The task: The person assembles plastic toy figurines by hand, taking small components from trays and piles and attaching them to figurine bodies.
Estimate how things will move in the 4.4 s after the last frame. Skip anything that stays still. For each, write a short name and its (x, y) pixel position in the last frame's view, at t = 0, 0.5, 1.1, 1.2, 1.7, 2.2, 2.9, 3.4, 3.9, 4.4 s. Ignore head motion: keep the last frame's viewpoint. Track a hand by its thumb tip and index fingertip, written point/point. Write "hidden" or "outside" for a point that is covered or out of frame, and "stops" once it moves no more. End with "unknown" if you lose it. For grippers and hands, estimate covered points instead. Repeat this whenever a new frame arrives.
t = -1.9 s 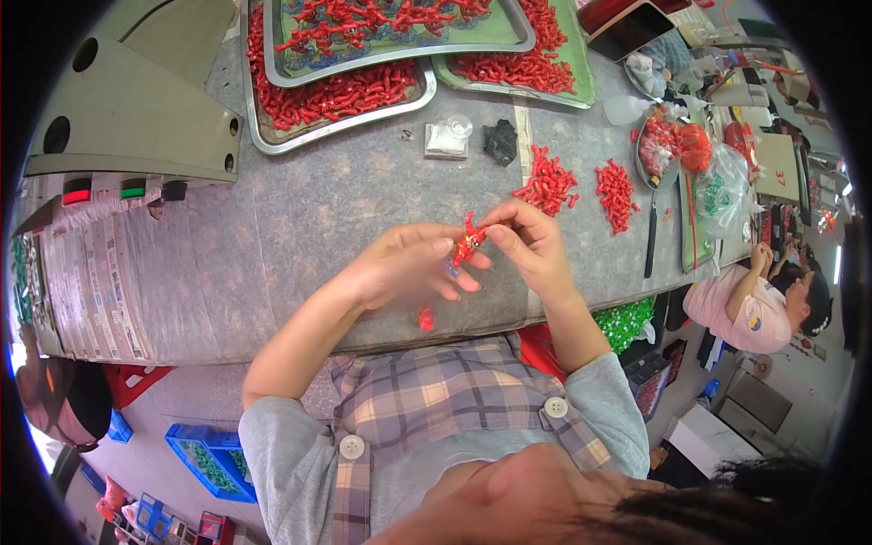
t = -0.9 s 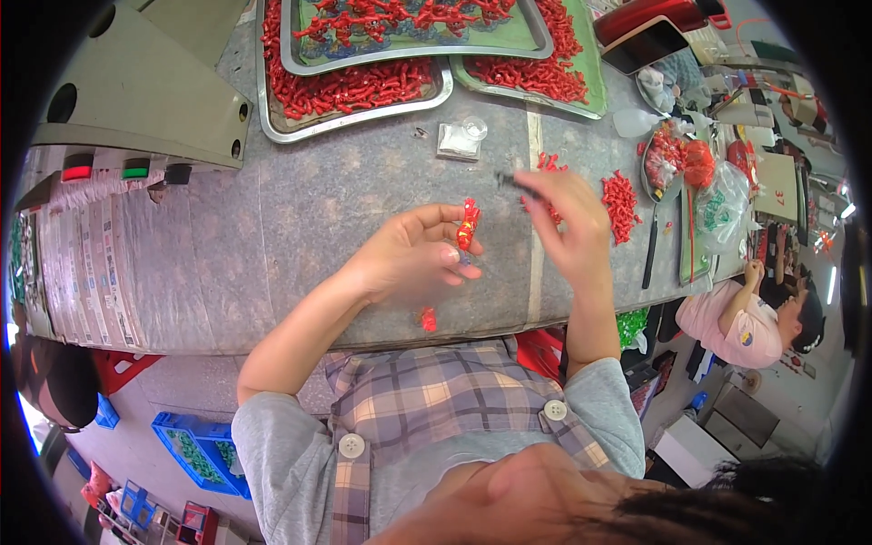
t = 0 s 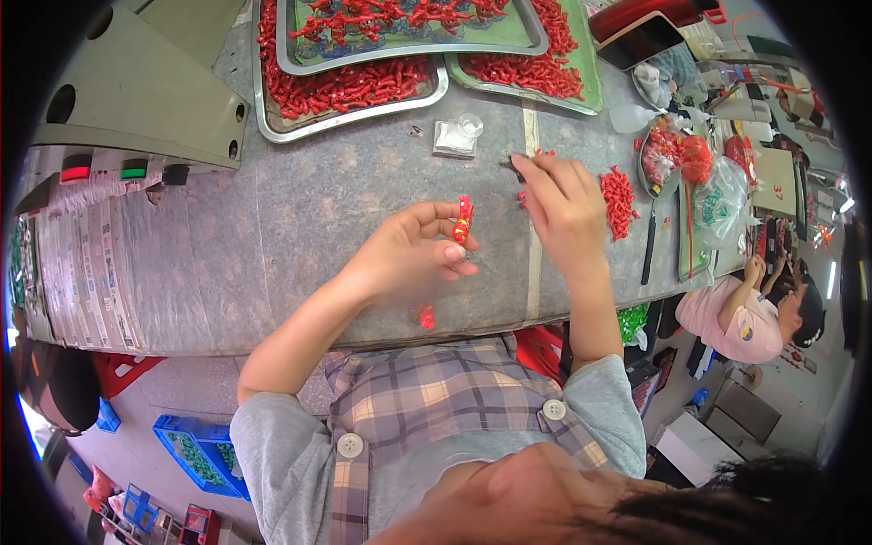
red horned figurine on clear base: (462, 225) (465, 238) (443, 237) (430, 224) (440, 210) (434, 208) (426, 199) (422, 191) (426, 187) (429, 194)
red plastic figurine arm: hidden hidden hidden hidden hidden (471, 211) (474, 187) (478, 154) (481, 124) (463, 191)
left hand: (466, 246)/(465, 212) (445, 223)/(476, 223) (449, 245)/(452, 241) (441, 235)/(447, 231) (444, 220)/(455, 216) (450, 221)/(457, 216) (440, 206)/(444, 210) (421, 184)/(434, 193) (423, 187)/(430, 181) (432, 204)/(430, 185)
right hand: (530, 188)/(520, 159) (485, 218)/(475, 208) (496, 221)/(496, 213) (555, 185)/(556, 178) (603, 175)/(607, 172) (468, 218)/(466, 198) (484, 196)/(483, 180) (501, 142)/(489, 123) (490, 130)/(491, 121) (463, 203)/(461, 186)

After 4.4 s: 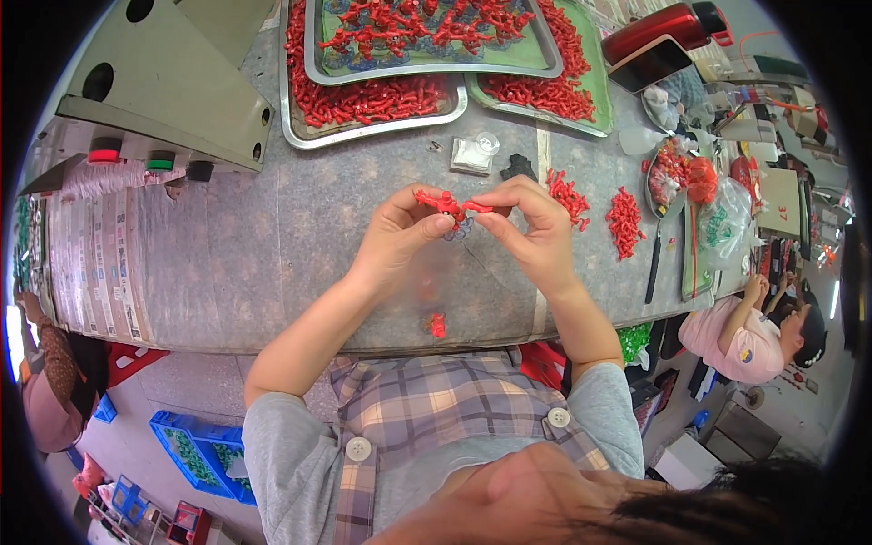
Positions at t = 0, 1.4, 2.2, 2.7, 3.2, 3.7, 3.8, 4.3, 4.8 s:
red horned figurine on clear base: (446, 208) (466, 258) (466, 263) (465, 281) (470, 283) (470, 263) (470, 265) (470, 266) (393, 31)
red plastic figurine arm: (478, 207) (482, 266) (483, 270) (484, 267) (485, 263) (485, 260) (487, 264) (484, 264) hidden
left hand: (448, 218)/(446, 200) (466, 275)/(458, 262) (471, 281)/(461, 266) (467, 291)/(465, 271) (467, 287)/(473, 271) (473, 272)/(466, 257) (473, 275)/(465, 258) (474, 275)/(464, 258) (422, 51)/(410, 39)
right hand: (478, 218)/(477, 202) (478, 279)/(491, 268) (478, 283)/(490, 272) (480, 297)/(499, 284) (483, 296)/(503, 286) (488, 283)/(491, 258) (494, 261)/(488, 234) (485, 260)/(478, 250) (558, 213)/(559, 182)

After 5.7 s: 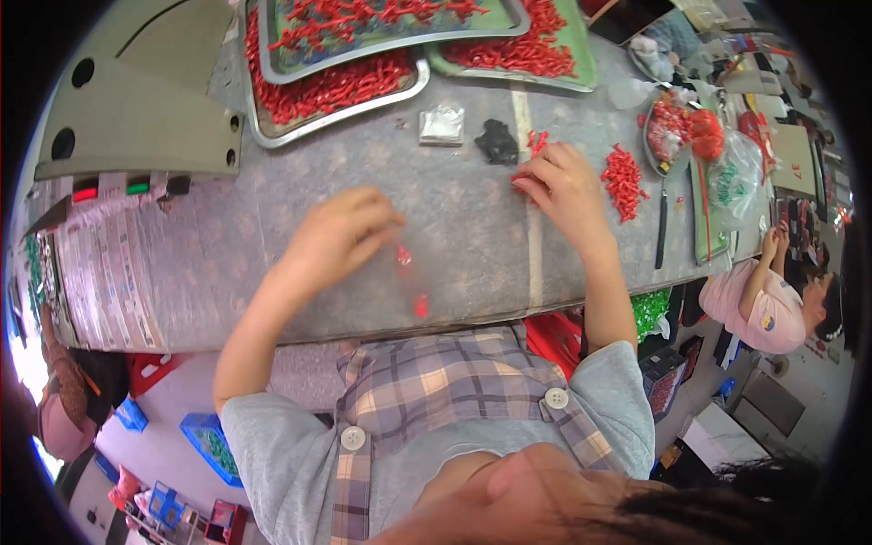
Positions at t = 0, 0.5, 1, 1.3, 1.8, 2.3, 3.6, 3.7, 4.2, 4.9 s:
red figurine body on clear base: (403, 259) (416, 236) (429, 213) (418, 199) (439, 217) (434, 199) (424, 191) (428, 195) (442, 220) (454, 241)
red plastic figurine arm: hidden hidden (457, 196) (474, 205) (467, 219) hidden (445, 180) (443, 186) (462, 221) (467, 242)
left hand: (390, 237)/(400, 217) (408, 273)/(406, 247) (437, 231)/(440, 206) (425, 196)/(432, 184) (457, 219)/(457, 224) (436, 193)/(453, 180) (416, 192)/(426, 177) (425, 198)/(429, 179) (442, 232)/(444, 206) (447, 251)/(453, 229)
right hand: (524, 182)/(532, 171) (526, 172)/(535, 163) (468, 208)/(458, 183) (478, 211)/(474, 194) (468, 224)/(471, 210) (474, 115)/(469, 110) (454, 186)/(453, 173) (451, 193)/(451, 178) (467, 225)/(478, 214) (479, 242)/(492, 239)

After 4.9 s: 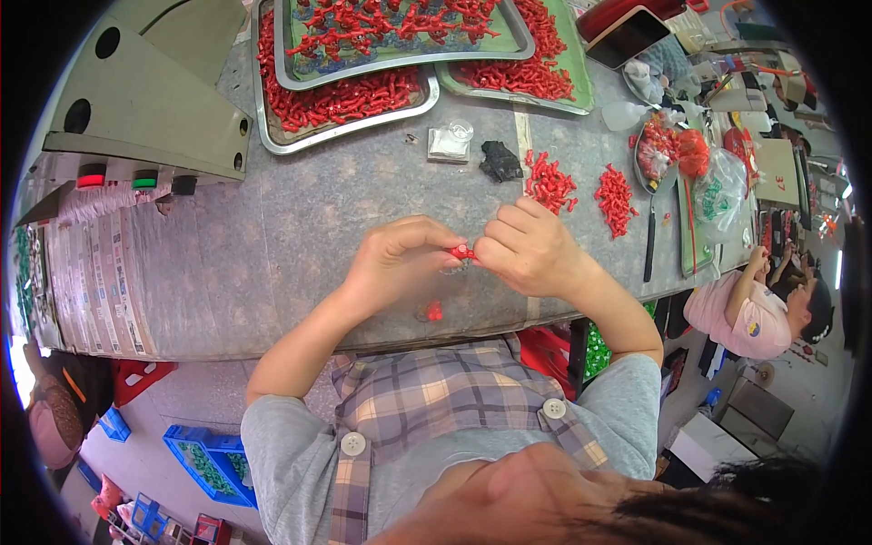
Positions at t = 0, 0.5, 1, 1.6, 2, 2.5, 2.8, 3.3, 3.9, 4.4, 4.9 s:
red figurine body on clear base: (459, 253) (463, 251) (445, 253) (440, 249) (439, 249) (440, 247) (439, 246) (441, 247) (446, 253) (450, 253) (457, 246)
left hand: (451, 263)/(458, 242) (455, 262)/(459, 248) (443, 256)/(442, 247) (439, 251)/(440, 242) (439, 251)/(438, 242) (439, 250)/(436, 242) (438, 249)/(439, 240) (440, 247)/(438, 239) (446, 255)/(443, 246) (448, 255)/(450, 247) (452, 249)/(454, 241)
right hand: (483, 255)/(496, 252) (478, 262)/(488, 255) (460, 264)/(468, 256) (451, 262)/(463, 252) (450, 261)/(462, 251) (450, 261)/(461, 250) (448, 259)/(460, 249) (452, 257)/(462, 248) (456, 264)/(469, 253) (459, 265)/(471, 256) (466, 260)/(477, 253)

